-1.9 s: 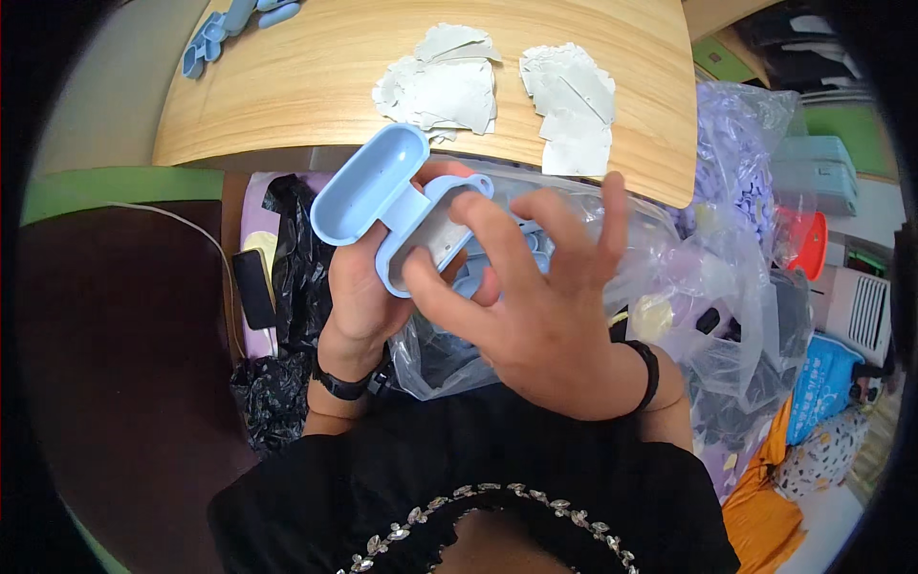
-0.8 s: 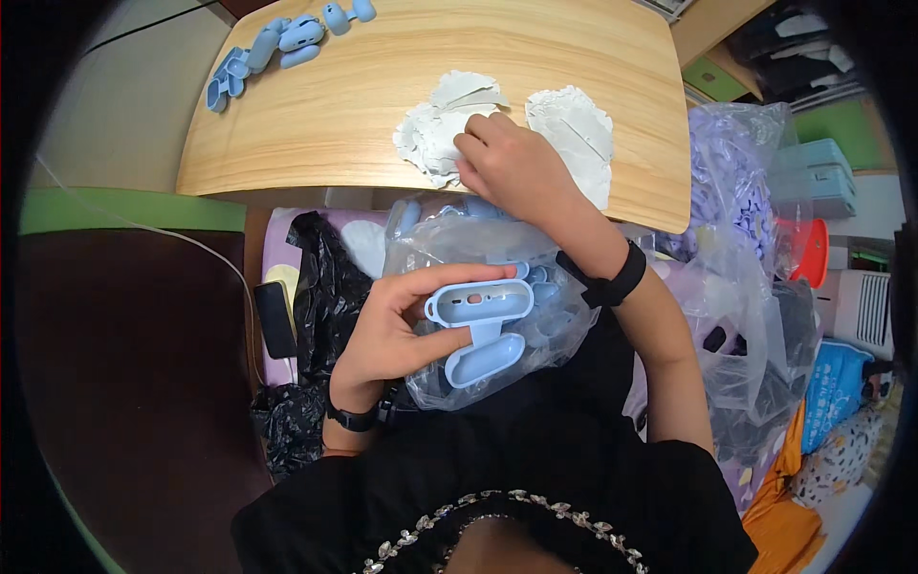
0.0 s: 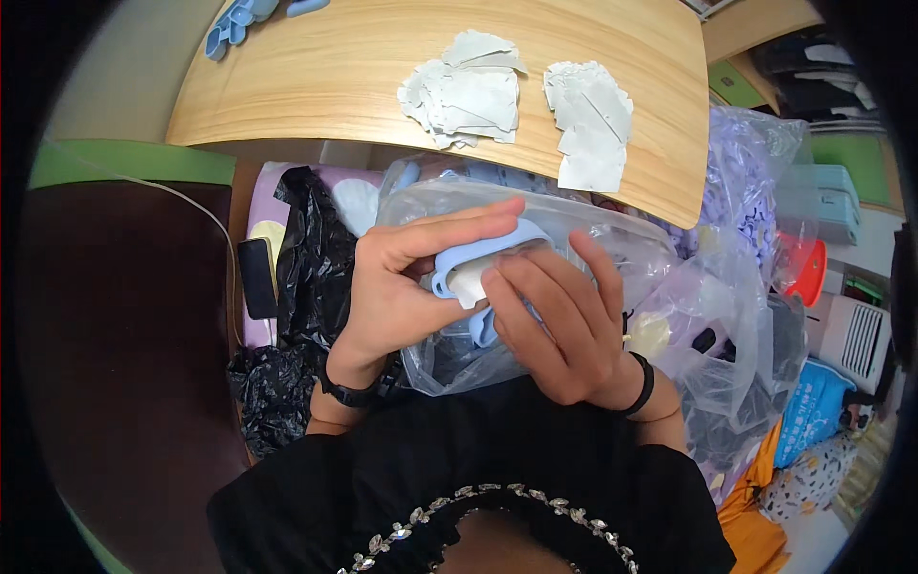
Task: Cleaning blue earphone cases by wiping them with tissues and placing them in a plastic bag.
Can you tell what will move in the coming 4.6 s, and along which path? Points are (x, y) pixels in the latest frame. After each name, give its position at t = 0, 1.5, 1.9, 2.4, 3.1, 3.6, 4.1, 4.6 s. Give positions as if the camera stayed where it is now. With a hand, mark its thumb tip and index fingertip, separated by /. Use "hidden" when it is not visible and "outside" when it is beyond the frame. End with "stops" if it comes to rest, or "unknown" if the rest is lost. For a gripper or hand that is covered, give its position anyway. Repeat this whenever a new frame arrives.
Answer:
blue earphone case: (485, 273) (583, 276) (583, 276) (583, 276) hidden hidden hidden hidden
blue earphone case: outside outside outside outside (480, 176) (476, 191) (425, 253) (452, 304)
white tissue piece: hidden hidden (593, 108) (650, 93) (489, 251) (486, 238) (469, 238) hidden
left hand: (495, 295)/(513, 216) (406, 84)/(403, 67) outside outside (424, 123)/(517, 128) (430, 138)/(520, 148) (405, 292)/(453, 203) (441, 309)/(443, 228)
right hand: (504, 310)/(497, 281) (591, 265)/(575, 240) (599, 120)/(606, 109) (672, 107)/(670, 94) (539, 291)/(508, 247) (528, 269)/(490, 245) (500, 145)/(497, 104) (475, 105)/(481, 90)

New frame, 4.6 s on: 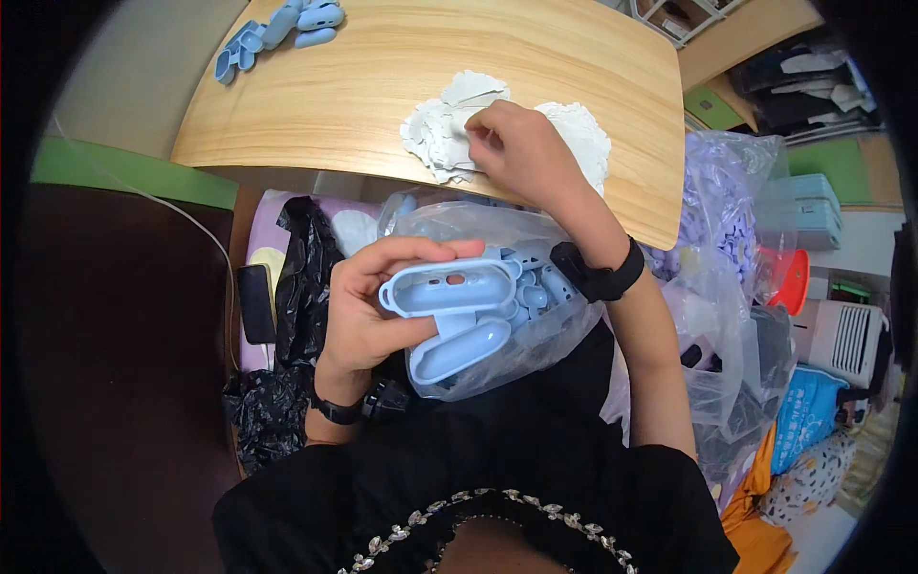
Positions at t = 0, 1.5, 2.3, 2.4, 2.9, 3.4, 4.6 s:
blue earphone case: (455, 321) (499, 262) (484, 327) (483, 322) (450, 322) (450, 322) hidden
blue earphone case: (281, 24) (281, 24) (281, 24) (281, 24) (266, 26) (301, 103) (487, 275)
white tissue piece: (466, 126) (501, 263) hidden hidden hidden hidden hidden
white tissue piece: hidden hidden hidden hidden (562, 179) (568, 199) (482, 320)
left hand: (447, 324)/(450, 251) (493, 284)/(489, 231) (472, 322)/(491, 282) (467, 320)/(487, 282) (285, 28)/(265, 6) (270, 125)/(323, 76) (454, 237)/(516, 220)
right hand: (473, 141)/(478, 127) (510, 300)/(490, 266) (580, 217)/(575, 154) (562, 189)/(555, 136) (562, 225)/(563, 191) (579, 223)/(581, 207) (518, 331)/(509, 311)

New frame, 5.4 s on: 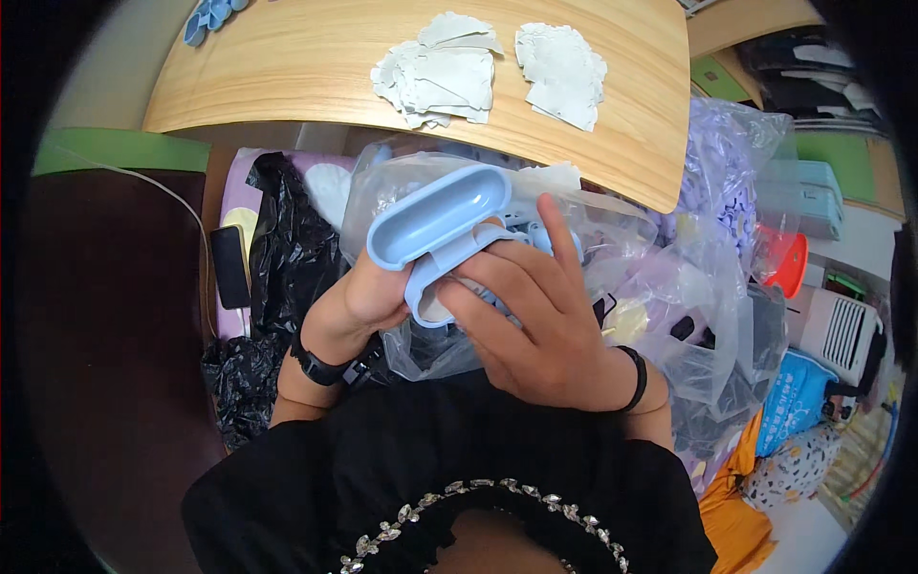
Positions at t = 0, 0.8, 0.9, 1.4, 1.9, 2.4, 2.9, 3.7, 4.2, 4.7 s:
blue earphone case: (453, 250) (424, 229) (383, 235) (357, 254) (384, 217) (432, 258) (449, 216) (443, 203) (489, 287) (489, 287)
white tissue piece: (439, 298) (427, 270) (406, 264) (385, 276) (415, 249) hidden hidden hidden hidden hidden
white tissue piece: (549, 179) (549, 179) (549, 179) (575, 154) (621, 155) (621, 155) (621, 155) (621, 155) (626, 157) (617, 187)
white tissue piece: hidden hidden hidden hidden (450, 77) (527, 46) (425, 228) (451, 191) (481, 286) (481, 286)
left hand: (416, 222)/(483, 188) (371, 206)/(443, 181) (341, 213)/(425, 209) (327, 248)/(392, 233) (391, 190)/(457, 235) (423, 261)/(434, 158) (457, 237)/(458, 152) (431, 213)/(446, 140) outside outside
right hand: (482, 310)/(455, 285) (480, 295)/(484, 254) (546, 221)/(571, 182) (591, 164)/(604, 150) (449, 83)/(461, 65) (554, 77)/(540, 48) (478, 259)/(445, 217) (489, 251)/(442, 209) (632, 195)/(639, 166) (631, 208)/(634, 197)

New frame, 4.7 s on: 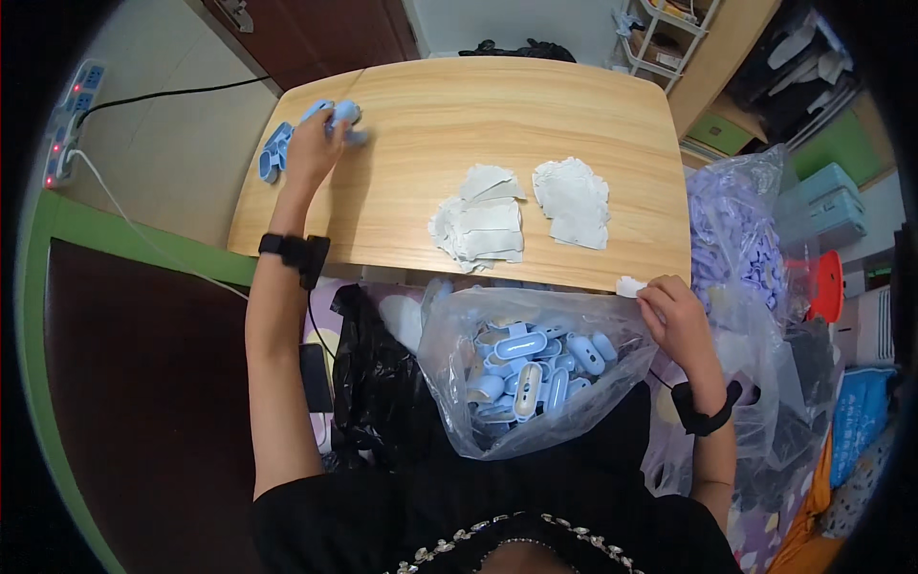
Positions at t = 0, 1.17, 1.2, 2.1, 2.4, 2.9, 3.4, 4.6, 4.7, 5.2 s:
blue earphone case: (346, 122) (484, 273) (484, 273) (464, 281) (451, 285) (439, 298) (429, 313) (502, 316) (502, 316) (522, 342)
white tissue piece: (633, 288) (482, 342) (484, 341) (488, 307) (476, 309) (453, 299) (430, 289) hidden hidden hidden
white tissue piece: hidden hidden hidden hidden hidden hidden (484, 230) (512, 320) (511, 317) hidden
left hand: (346, 126)/(335, 113) (493, 304)/(506, 252) (493, 302)/(505, 252) (464, 273)/(487, 253) (455, 275)/(473, 256) (434, 279)/(453, 267) (436, 300)/(438, 261) (516, 336)/(506, 296) (517, 336)/(507, 296) (439, 305)/(439, 249)
right hand: (648, 303)/(648, 294) (515, 348)/(493, 323) (516, 350)/(492, 325) (517, 350)/(479, 316) (497, 363)/(465, 325) (507, 351)/(480, 317) (490, 233)/(487, 220) (517, 353)/(493, 329) (519, 352)/(495, 325) (557, 394)/(536, 373)

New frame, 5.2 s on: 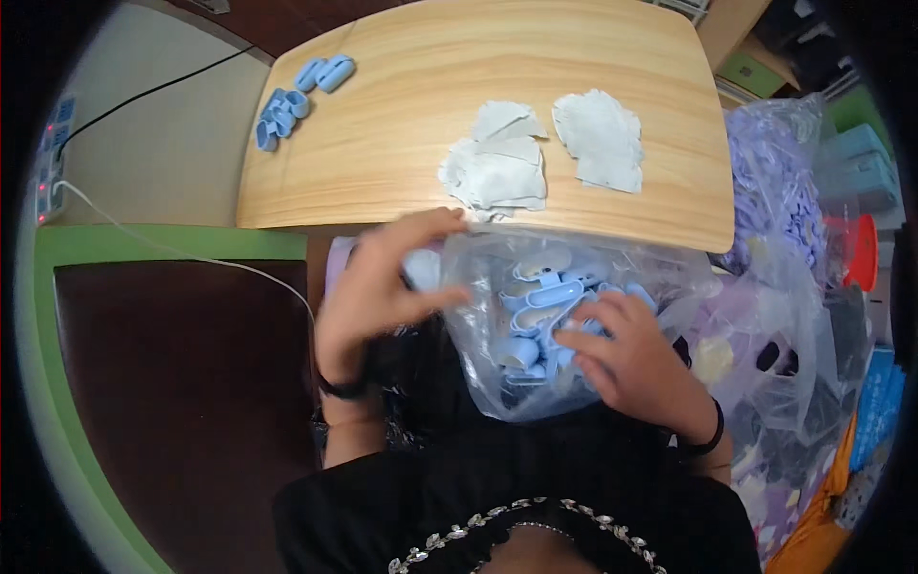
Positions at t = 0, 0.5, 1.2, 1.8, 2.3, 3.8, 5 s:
blue earphone case: (334, 73) (334, 73) (485, 49) (389, 300) (515, 300) (504, 308) (448, 346)
blue earphone case: (281, 118) (286, 118) (386, 123) (377, 148) stops
blue earphone case: (296, 103) (300, 111) (404, 103) (397, 110) stops
blue earphone case: (267, 136) (291, 138) (341, 143) (344, 155) stops
white tissue piece: hidden hidden hidden (599, 168) (629, 175) (513, 352) hidden
left hand: (451, 267)/(446, 203) (317, 88)/(289, 86) (431, 118)/(393, 76) (476, 347)/(453, 277) (562, 350)/(549, 287) (536, 330)/(527, 277) (341, 329)/(428, 360)
right hand: (588, 363)/(565, 339) (627, 329)/(605, 301) (476, 72)/(482, 50) (610, 195)/(613, 164) (651, 190)/(646, 177) (553, 370)/(526, 351) (509, 148)/(515, 135)

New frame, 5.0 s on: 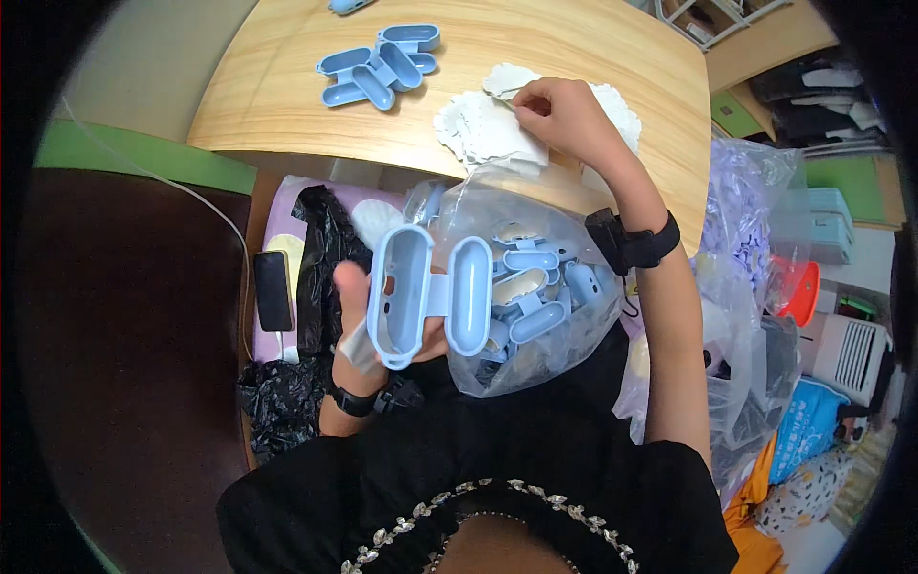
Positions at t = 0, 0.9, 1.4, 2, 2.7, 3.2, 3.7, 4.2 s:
blue earphone case: (433, 294) (500, 294) (487, 281) (537, 302) hidden hidden hidden hidden
blue earphone case: (384, 75) (384, 75) (384, 75) (384, 75) (384, 75) (384, 75) (379, 70) (496, 315)
white tissue piece: (508, 106) (505, 311) (481, 308) (529, 302) hidden hidden hidden hidden
white tissue piece: (356, 346) (427, 313) (415, 306) (427, 276) (361, 201) (432, 265) (383, 114) (459, 285)
white tissue piece: hidden hidden hidden hidden (505, 254) (453, 261) (581, 250) (593, 248)
left hand: (317, 256)/(417, 305) (482, 219)/(494, 306) (454, 224)/(499, 271) (401, 168)/(441, 263) (328, 123)/(363, 157) (404, 185)/(446, 208) (412, 91)/(370, 53) (471, 365)/(505, 243)
right hand: (514, 113)/(520, 103) (545, 331)/(534, 308) (521, 338)/(506, 310) (554, 328)/(553, 307) (526, 256)/(517, 252) (466, 284)/(474, 273) (612, 248)/(598, 240) (616, 277)/(615, 275)

